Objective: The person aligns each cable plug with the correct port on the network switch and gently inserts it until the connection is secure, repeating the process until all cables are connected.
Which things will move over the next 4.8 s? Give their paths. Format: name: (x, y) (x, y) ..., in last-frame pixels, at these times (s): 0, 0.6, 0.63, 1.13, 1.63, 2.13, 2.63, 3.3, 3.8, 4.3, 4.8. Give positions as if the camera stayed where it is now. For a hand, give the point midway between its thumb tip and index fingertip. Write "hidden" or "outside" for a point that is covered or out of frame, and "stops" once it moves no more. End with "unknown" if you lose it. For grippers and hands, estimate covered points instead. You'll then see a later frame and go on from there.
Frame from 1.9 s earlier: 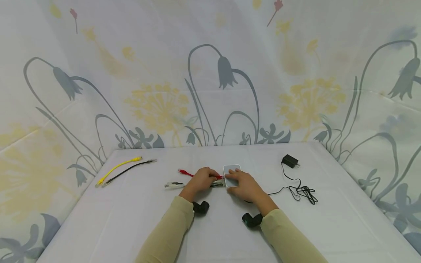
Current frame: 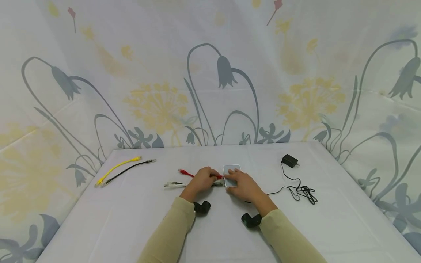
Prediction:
left hand: (220, 177) (216, 178) (215, 178) (204, 176) (198, 172) (190, 169) (180, 169) (166, 166) (158, 163) (152, 162) (151, 164)

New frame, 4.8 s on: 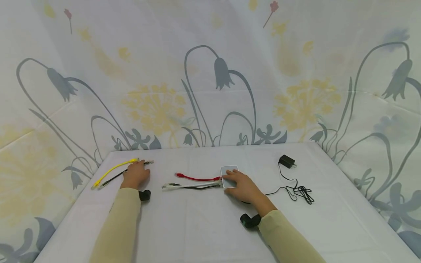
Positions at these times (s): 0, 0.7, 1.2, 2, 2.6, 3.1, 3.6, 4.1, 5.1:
black network cable: (125, 171) (126, 176) (132, 175) (144, 173) (152, 170) (159, 170) (165, 171) (170, 171) (179, 173)
left hand: (149, 165) (151, 168) (156, 169) (168, 168) (175, 165) (182, 165) (188, 166) (193, 167) (202, 169)

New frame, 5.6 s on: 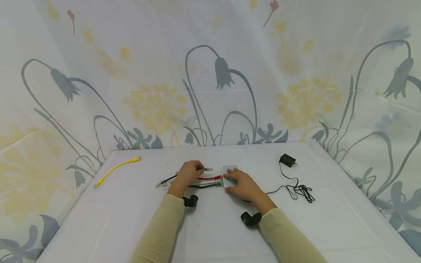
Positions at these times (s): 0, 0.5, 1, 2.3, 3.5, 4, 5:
black network cable: (184, 172) (186, 172) (186, 169) (192, 174) stops
left hand: (206, 169) (209, 171) (207, 167) (213, 172) (215, 175) stops

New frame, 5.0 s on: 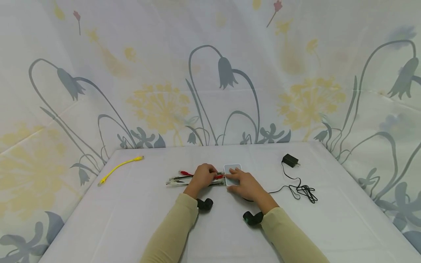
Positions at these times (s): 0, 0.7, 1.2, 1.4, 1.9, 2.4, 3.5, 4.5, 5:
left hand: (219, 173) (219, 174) (216, 172) (213, 170) (206, 166) (197, 167) (168, 163) (151, 159) (146, 158)

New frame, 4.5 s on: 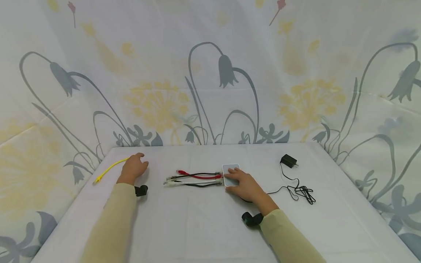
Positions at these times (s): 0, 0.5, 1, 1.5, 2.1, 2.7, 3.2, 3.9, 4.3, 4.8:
yellow network cable: (114, 164) (114, 165) (115, 164) (116, 163) (114, 165) (117, 166) (122, 161) (136, 163) (146, 161) (155, 161)
left hand: (148, 158) (143, 157) (138, 159) (137, 158) (137, 159) (140, 160) (144, 157) (157, 152) (166, 154) (175, 158)

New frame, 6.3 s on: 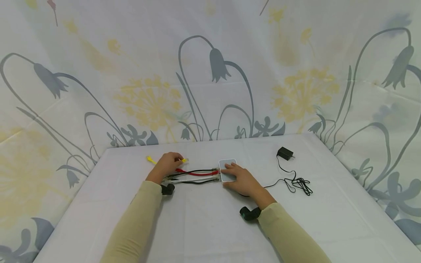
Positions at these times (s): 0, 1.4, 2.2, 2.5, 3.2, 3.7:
yellow network cable: (166, 163) (179, 166) (184, 167) (185, 167) (188, 168) (189, 168)
left hand: (186, 161) (198, 165) (205, 165) stops

